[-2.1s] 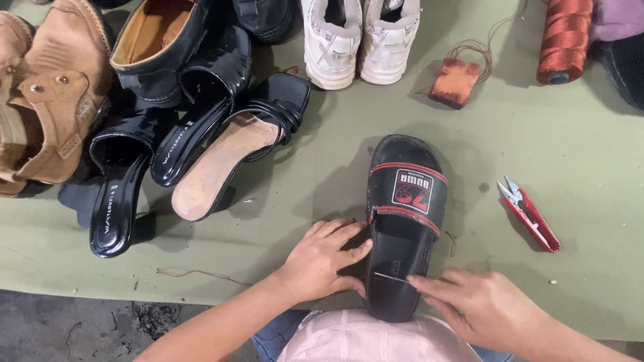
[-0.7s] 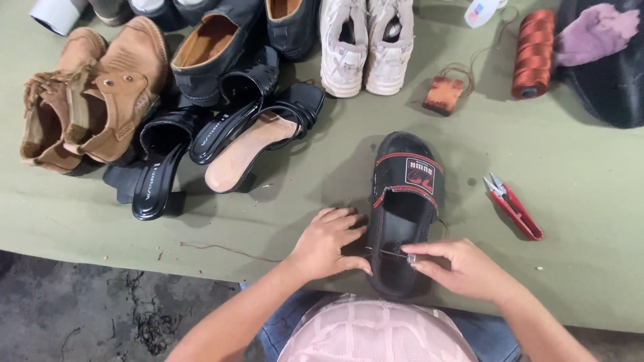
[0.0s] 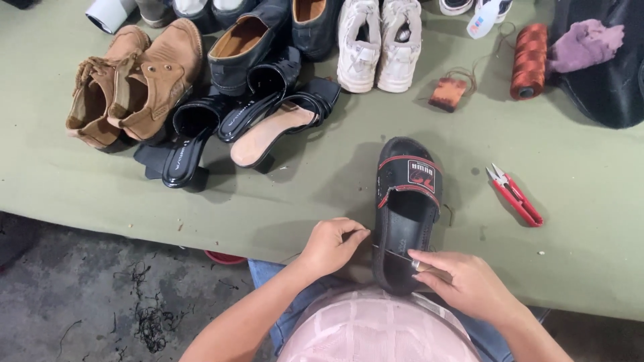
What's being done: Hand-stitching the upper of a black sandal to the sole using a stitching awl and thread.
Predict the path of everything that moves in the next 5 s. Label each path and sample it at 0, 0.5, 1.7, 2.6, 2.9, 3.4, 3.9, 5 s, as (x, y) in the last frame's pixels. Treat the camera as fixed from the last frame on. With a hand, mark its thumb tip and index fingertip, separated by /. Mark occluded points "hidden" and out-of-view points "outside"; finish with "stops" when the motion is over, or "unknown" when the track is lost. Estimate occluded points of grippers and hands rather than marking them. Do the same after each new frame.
black slide sandal with red trim: (406, 213) (406, 213) (412, 207) (414, 205) (418, 206) (413, 207) (413, 214) (413, 205)
wooden-handled stitching awl: (417, 264) (416, 258) (414, 254) (426, 269) (431, 271) (414, 261) (420, 267) (426, 262)
left hand: (366, 231)/(365, 239) (364, 224)/(364, 232) (398, 209)/(417, 199) (400, 204)/(414, 203) (402, 206)/(416, 203) (394, 200)/(417, 194) (392, 210)/(412, 203) (395, 202)/(413, 195)
right hand: (421, 276)/(412, 256) (418, 275)/(408, 253) (421, 273)/(409, 254) (433, 291)/(421, 270) (439, 300)/(430, 272) (420, 284)/(407, 257) (431, 288)/(413, 269) (434, 279)/(413, 271)

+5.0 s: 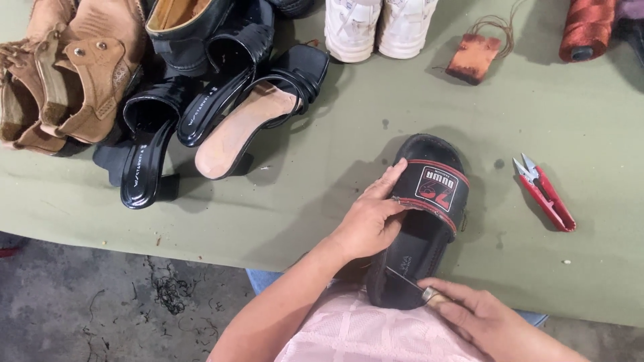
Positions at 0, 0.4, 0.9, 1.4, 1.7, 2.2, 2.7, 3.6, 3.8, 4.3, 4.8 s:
wooden-handled stitching awl: (429, 294) (446, 306) (452, 307) (452, 307) (445, 285) (489, 270) (518, 215) (484, 223) stops
length of brown stitching thread: hidden (430, 299) (437, 306) (434, 314) (429, 310) (407, 280) (406, 271) (402, 269) (399, 271) (390, 277) (376, 271)
left hand: (397, 214)/(418, 207) (405, 207)/(416, 206) (392, 269)/(387, 263) (395, 263)/(390, 268) (389, 270)/(386, 283) (390, 264)/(390, 270) (383, 260)/(397, 261) (390, 262)/(388, 269) (389, 267)/(386, 274) (351, 266)/(355, 267) (362, 260)/(361, 267)
right hand: (438, 301)/(414, 286) (458, 323)/(437, 297) (462, 327)/(445, 294) (461, 331)/(446, 296) (462, 312)/(446, 284) (489, 284)/(493, 256) (507, 230)/(524, 201) (414, 285)/(412, 272) (406, 298)/(411, 261) (574, 308)/(564, 301) (378, 308)/(387, 276)

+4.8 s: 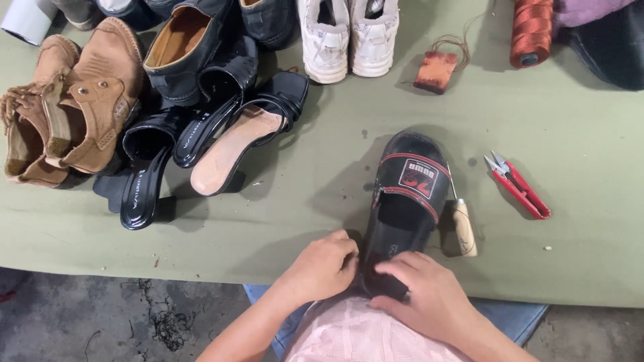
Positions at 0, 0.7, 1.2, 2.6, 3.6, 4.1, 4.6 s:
wooden-handled stitching awl: (461, 211) (461, 211) (461, 211) (461, 211) (504, 214) (422, 265) (421, 262)
length of brown stitching thread: (366, 267) (375, 267) (354, 237) (383, 251) (325, 181) stops
left hand: (352, 258)/(352, 266) (342, 248)/(345, 259) (341, 193)/(341, 206) (377, 248)/(363, 245) (343, 265)/(341, 245) (362, 268)/(370, 209) (363, 265)/(373, 209)
right hand: (371, 303)/(377, 272) (374, 295)/(401, 291) (377, 296)/(382, 286) (407, 264)/(411, 269) (499, 242)/(500, 203) (438, 283)/(425, 260) (439, 282)/(425, 254)

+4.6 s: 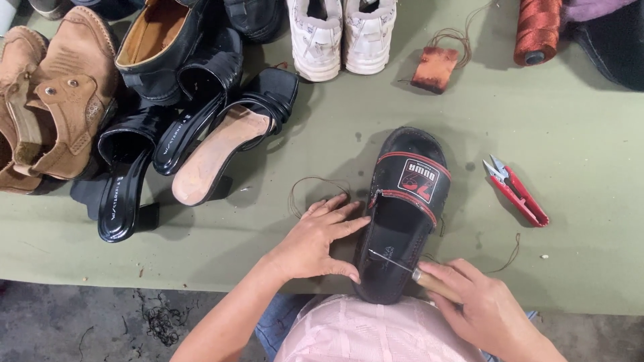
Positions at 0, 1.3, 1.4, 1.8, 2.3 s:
right hand: (436, 294)/(422, 266) (431, 297)/(419, 265) (431, 297)/(419, 266) (429, 304)/(416, 266) (422, 302)/(409, 262)

